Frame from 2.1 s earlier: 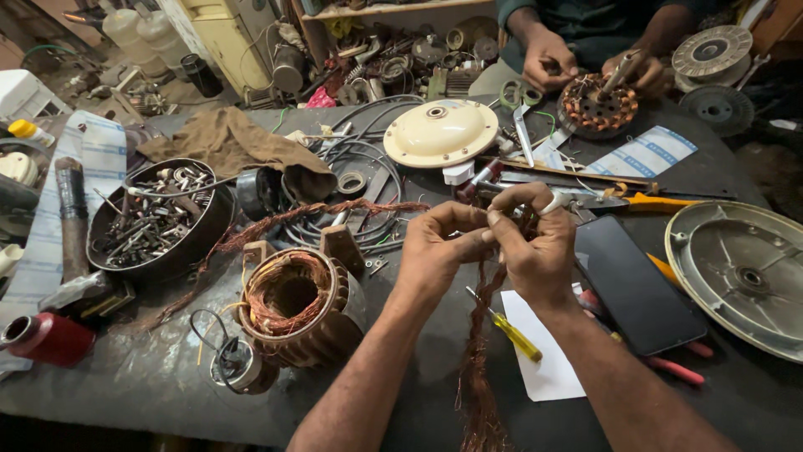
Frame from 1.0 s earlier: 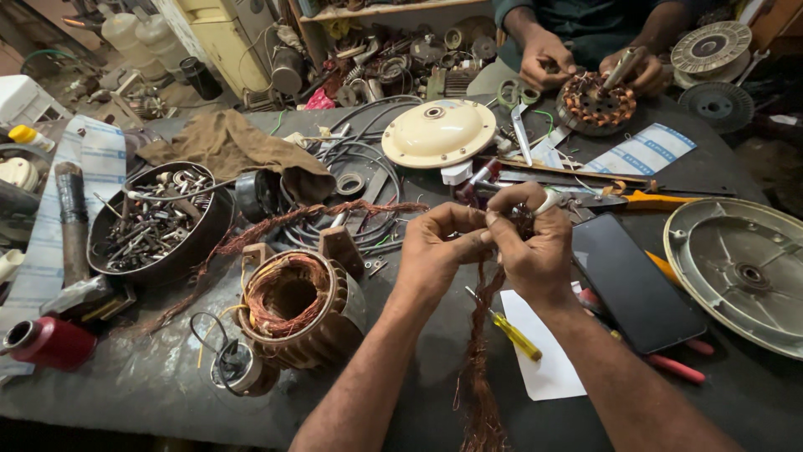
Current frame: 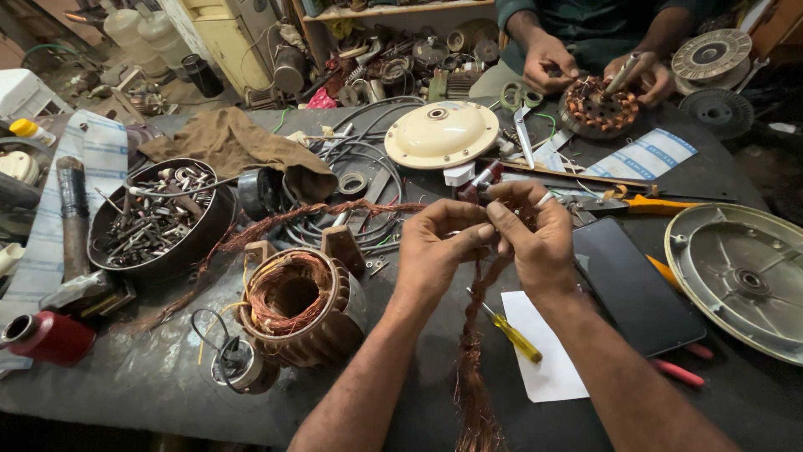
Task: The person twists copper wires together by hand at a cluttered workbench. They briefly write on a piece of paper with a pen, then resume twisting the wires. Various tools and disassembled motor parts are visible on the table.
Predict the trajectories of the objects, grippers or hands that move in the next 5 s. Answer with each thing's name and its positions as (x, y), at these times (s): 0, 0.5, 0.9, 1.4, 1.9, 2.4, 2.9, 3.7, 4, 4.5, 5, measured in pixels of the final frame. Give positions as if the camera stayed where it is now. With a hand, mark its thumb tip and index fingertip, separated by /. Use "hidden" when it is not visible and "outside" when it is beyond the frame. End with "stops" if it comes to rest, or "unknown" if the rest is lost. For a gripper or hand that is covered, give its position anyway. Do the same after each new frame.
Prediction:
right hand: (496, 207)/(496, 197) (513, 202)/(512, 200) (511, 208)/(507, 194) (497, 224)/(483, 190) (494, 223)/(497, 194) (496, 222)/(496, 200) (500, 213)/(502, 202) (494, 218)/(477, 196) (496, 220)/(484, 197) (493, 221)/(477, 198) (493, 222)/(472, 197)

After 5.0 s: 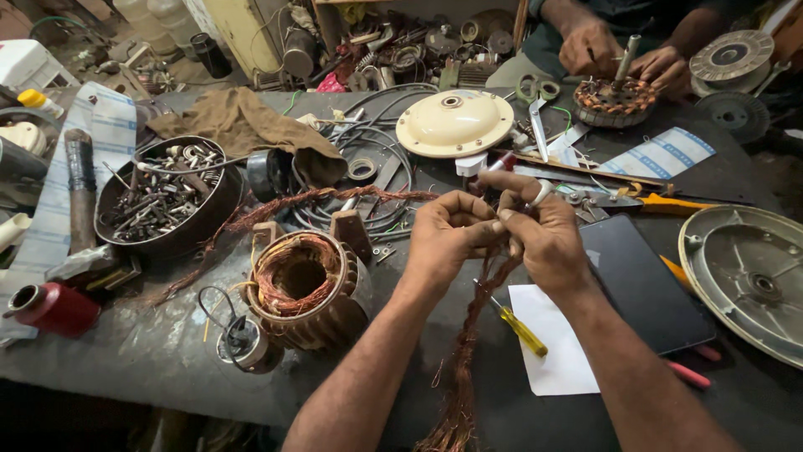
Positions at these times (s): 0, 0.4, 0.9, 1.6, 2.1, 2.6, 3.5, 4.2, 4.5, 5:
twisted copper wire bundle: (473, 311) (472, 313) (472, 315) (472, 290) (484, 258) (356, 245) (217, 239) stops
blue-capped ballpoint pen: hidden hidden hidden (564, 292) (564, 292) (564, 292) (564, 292) (564, 292) (564, 292) (581, 304)
left hand: (495, 223)/(488, 215) (495, 223)/(488, 215) (497, 225)/(490, 217) (502, 221)/(508, 221) (542, 229)/(555, 237) (470, 229)/(474, 239) (188, 121)/(188, 102) (190, 224)/(167, 211) (483, 211)/(468, 200) (520, 276)/(518, 262)
right hand: (506, 215)/(486, 188) (505, 214)/(496, 194) (505, 214)/(488, 198) (581, 157)/(582, 166) (670, 143)/(669, 151) (520, 229)/(523, 213) (473, 242)/(484, 193) (563, 270)/(564, 262) (522, 352)/(538, 333) (595, 342)/(600, 326)

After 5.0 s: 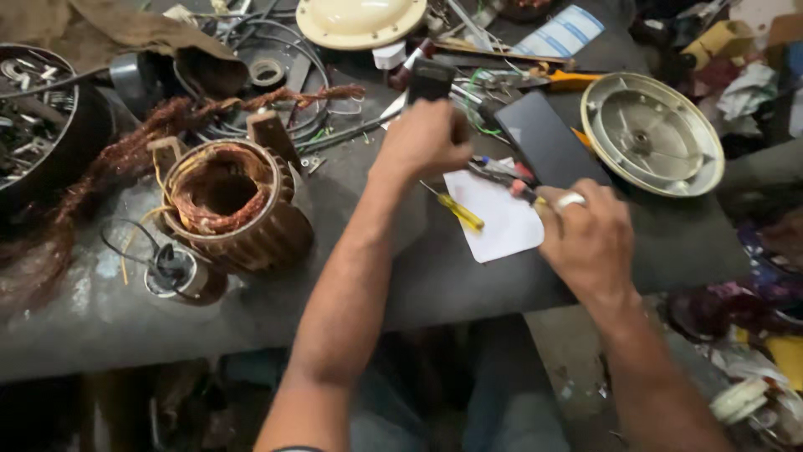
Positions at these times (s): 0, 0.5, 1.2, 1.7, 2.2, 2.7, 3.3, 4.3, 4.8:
blue-capped ballpoint pen: (514, 181) (548, 154) (547, 230) (568, 224) (547, 227) (549, 226) (543, 224) stops
white sheet of paper: (494, 211) (494, 211) (498, 214) (470, 229) (474, 241) stops
yellow screwdriver: (453, 206) (430, 150) (390, 125) stops
left hand: (460, 161)/(456, 148) (420, 147)/(416, 135) (466, 176)/(457, 161) (438, 194)/(442, 171) (462, 212)/(445, 183) (459, 199)/(448, 177) (456, 196)/(447, 173) stops
right hand: (533, 206)/(537, 190) (535, 154)/(542, 156) (531, 217)/(529, 204) (536, 201)/(535, 185) (494, 214)/(500, 202) (493, 214)/(498, 203) (486, 211)/(492, 202) stops

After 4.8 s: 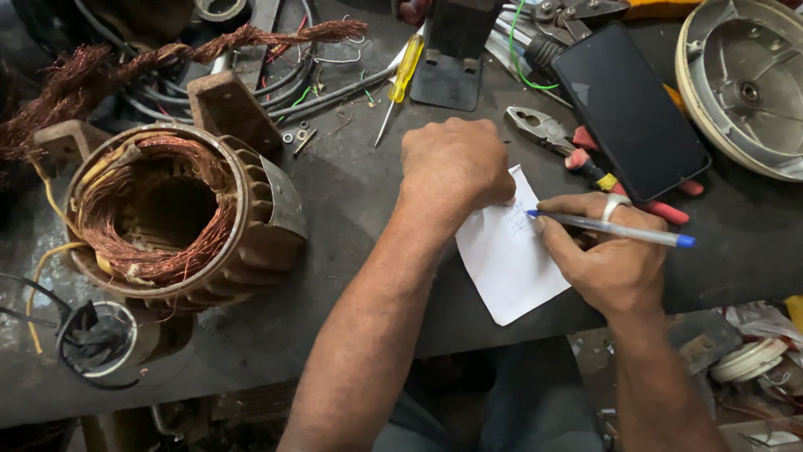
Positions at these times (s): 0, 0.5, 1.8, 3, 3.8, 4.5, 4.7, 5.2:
blue-capped ballpoint pen: (611, 229) (621, 227) (614, 227) (617, 227) (731, 227) (541, 153) (543, 150) (515, 190)
white sheet of paper: (511, 249) (512, 250) (511, 250) (512, 252) (521, 251) (510, 212) (510, 207) (508, 190)
red-handled pliers: (590, 162) (590, 162) (590, 162) (590, 162) (590, 162) (579, 160) (591, 159) (601, 197)
left hand: (495, 189)/(482, 153) (500, 195)/(482, 156) (497, 194)/(482, 158) (497, 194)/(481, 159) (489, 205)/(476, 162) (462, 164)/(455, 135) (460, 135)/(459, 122) (465, 95)/(466, 82)
right hand: (541, 218)/(547, 201) (548, 216)/(557, 200) (543, 215)/(550, 201) (546, 219)/(553, 204) (637, 208)/(620, 213) (560, 159)/(568, 131) (569, 156)/(573, 120) (540, 222)/(565, 198)

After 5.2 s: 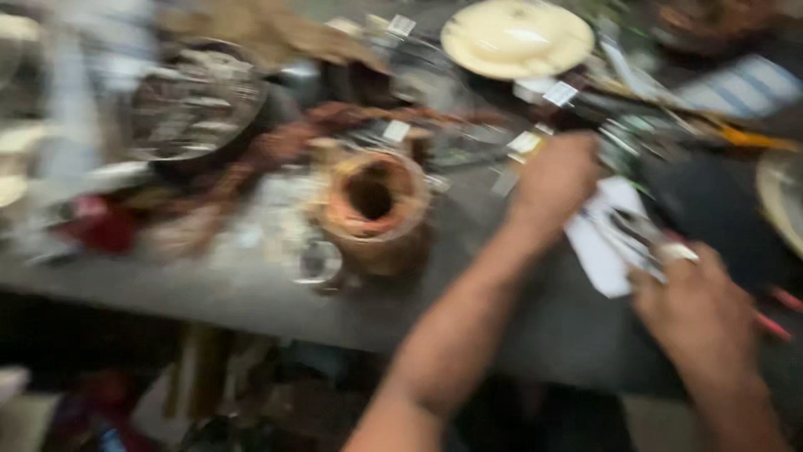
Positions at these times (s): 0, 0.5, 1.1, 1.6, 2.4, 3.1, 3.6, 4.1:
twisted copper wire bundle: (408, 117) (408, 117) (408, 117) (408, 117) (408, 117) (402, 125) (434, 64) (534, 65)
blue-capped ballpoint pen: (631, 232) (628, 251) stops
red-handled pliers: (690, 266) (641, 248) hidden hidden (675, 272) (668, 260) (664, 252) (664, 252)
left hand: (584, 168)/(587, 160) (589, 191)/(591, 178) (603, 201)/(601, 195) unknown
right hand: (632, 274)/(657, 259) (595, 159)/(592, 152) (439, 128)/(437, 92) (483, 257)/(478, 227) (588, 250)/(601, 223) (447, 142)/(434, 101) (504, 29)/(492, 1) (628, 175)/(613, 155)

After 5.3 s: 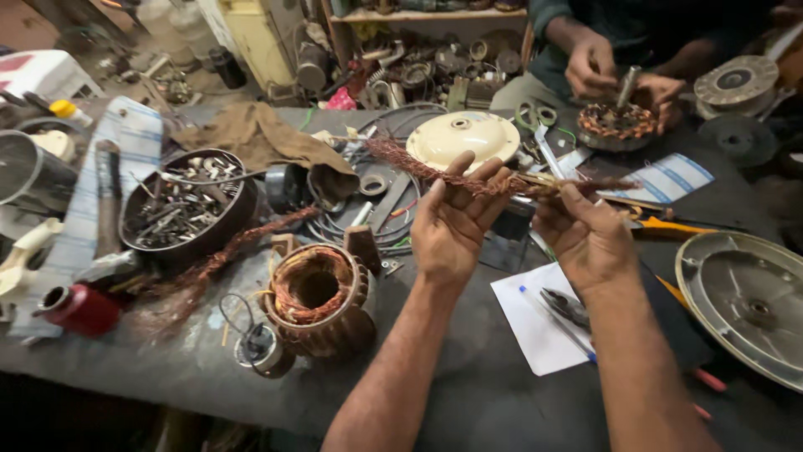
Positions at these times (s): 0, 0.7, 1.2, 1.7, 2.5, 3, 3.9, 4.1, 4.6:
twisted copper wire bundle: (508, 185) (553, 228) (554, 220) (554, 225) (569, 242) (573, 248) (568, 254) (559, 244) (596, 287)
left hand: (433, 178)/(470, 153) (538, 219)/(550, 235) (555, 234)/(549, 232) (545, 227)/(562, 244) (576, 255)/(569, 259) (577, 264)/(575, 269) (588, 281)/(587, 273) (565, 272)/(564, 268) (605, 328)/(597, 330)
right hand: (573, 188)/(564, 181) (587, 196)/(571, 190) (592, 191)/(587, 183) (611, 188)/(600, 177) (714, 178)/(670, 175) (765, 168)/(684, 177) (784, 179)/(677, 167) (763, 197)/(669, 176) (779, 187)/(696, 219)

